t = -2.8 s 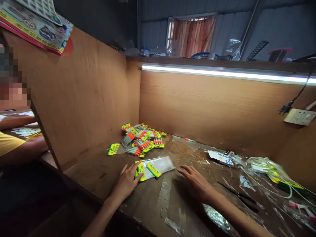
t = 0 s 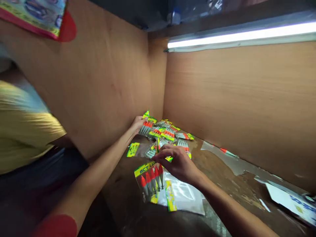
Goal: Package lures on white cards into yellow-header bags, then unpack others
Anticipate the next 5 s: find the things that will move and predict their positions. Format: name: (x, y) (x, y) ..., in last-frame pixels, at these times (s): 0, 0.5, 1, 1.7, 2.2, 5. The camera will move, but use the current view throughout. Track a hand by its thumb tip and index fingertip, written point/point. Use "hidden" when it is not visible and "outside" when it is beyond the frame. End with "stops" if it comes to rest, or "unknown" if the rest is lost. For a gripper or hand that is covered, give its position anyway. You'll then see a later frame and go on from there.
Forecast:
yellow-header lure pack: (151, 180) (55, 236) hidden hidden hidden hidden
small bunch of yellow-header lure packs: (147, 125) (46, 174) hidden hidden hidden hidden
empty yellow-header bag: (138, 150) (138, 150) (138, 150) (148, 129) hidden hidden
left hand: (151, 116)/(151, 119) (38, 167)/(46, 166) unknown
right hand: (157, 159)/(151, 161) (73, 215)/(58, 221) (134, 169)/(132, 169) (146, 131)/(144, 130) unknown

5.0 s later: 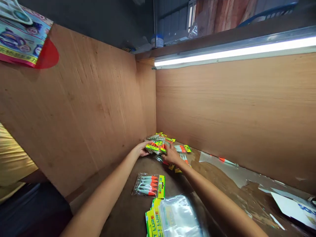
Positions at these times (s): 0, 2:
large bunch of yellow-header lure packs: (157, 149) (145, 185)
right hand: (164, 156)/(166, 143) (150, 173)/(150, 169)

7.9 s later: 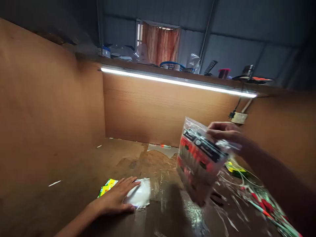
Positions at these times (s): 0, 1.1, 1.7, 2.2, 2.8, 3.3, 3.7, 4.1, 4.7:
large clear zip bag: hidden (149, 150) (147, 150) (152, 147) (156, 143) (161, 153) (164, 153) (167, 144) (180, 127)
left hand: (132, 211)/(140, 183) (151, 127)/(150, 133) (151, 131)/(146, 137) (152, 129)/(152, 133) (145, 126)/(144, 131) (154, 135)/(155, 136) (143, 154)/(147, 153) (157, 129)/(155, 133) (173, 107)/(169, 113)

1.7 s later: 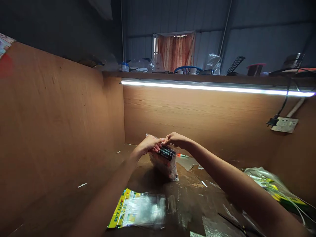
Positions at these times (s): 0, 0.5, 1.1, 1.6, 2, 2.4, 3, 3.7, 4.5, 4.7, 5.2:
large clear zip bag: (163, 160) (168, 157) (172, 153) (178, 163) (181, 164) (185, 154) (200, 135) (203, 144) (204, 140) (205, 143) (204, 136)
left hand: (166, 139)/(162, 146) (168, 137)/(168, 141) (160, 134)/(160, 138) (170, 143)/(171, 144) (159, 162)/(163, 161) (174, 137)/(171, 140) (190, 112)/(186, 119) (194, 120)/(189, 125) (193, 117)/(189, 123) (191, 119)/(187, 125) (191, 116)/(187, 122)
right hand: (163, 145)/(167, 144) (166, 139)/(167, 142) (184, 131)/(184, 132) (200, 144)/(198, 143) (170, 185)/(166, 185) (200, 150)/(198, 151) (222, 119)/(219, 119) (222, 126)/(221, 126) (220, 121)/(223, 123) stops

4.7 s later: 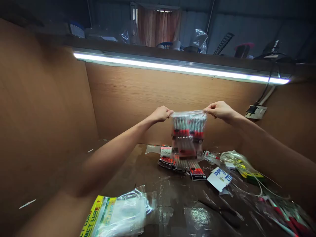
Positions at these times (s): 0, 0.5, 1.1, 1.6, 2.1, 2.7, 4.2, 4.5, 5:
large clear zip bag: (188, 136) (187, 128) (175, 141) (174, 149) (157, 156) (152, 164) stops
left hand: (174, 110)/(169, 117) (174, 106)/(169, 114) (171, 116)/(170, 117) (162, 133)/(163, 134) (136, 150)/(136, 150) (132, 159)/(129, 163) (132, 160)/(129, 162) (132, 159)/(129, 161) (134, 166)/(131, 166)
right hand: (203, 110)/(207, 113) (203, 110)/(207, 114) (180, 121)/(184, 123) (196, 146)/(194, 145) (181, 155)/(180, 163) (171, 166)/(174, 168) (161, 161)/(166, 161) (171, 165)/(175, 165) (163, 177)/(165, 175)

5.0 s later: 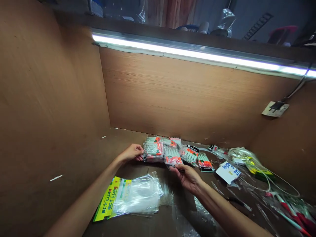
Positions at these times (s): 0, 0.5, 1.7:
large clear zip bag: (162, 151) (161, 151) (181, 146)
black-header lure pack: (173, 157) (205, 149) hidden
left hand: (147, 153)/(143, 153) (145, 154)/(139, 159) (164, 134)/(156, 144)
right hand: (175, 165)/(176, 163) (205, 149)/(210, 145) (190, 128)/(190, 131)

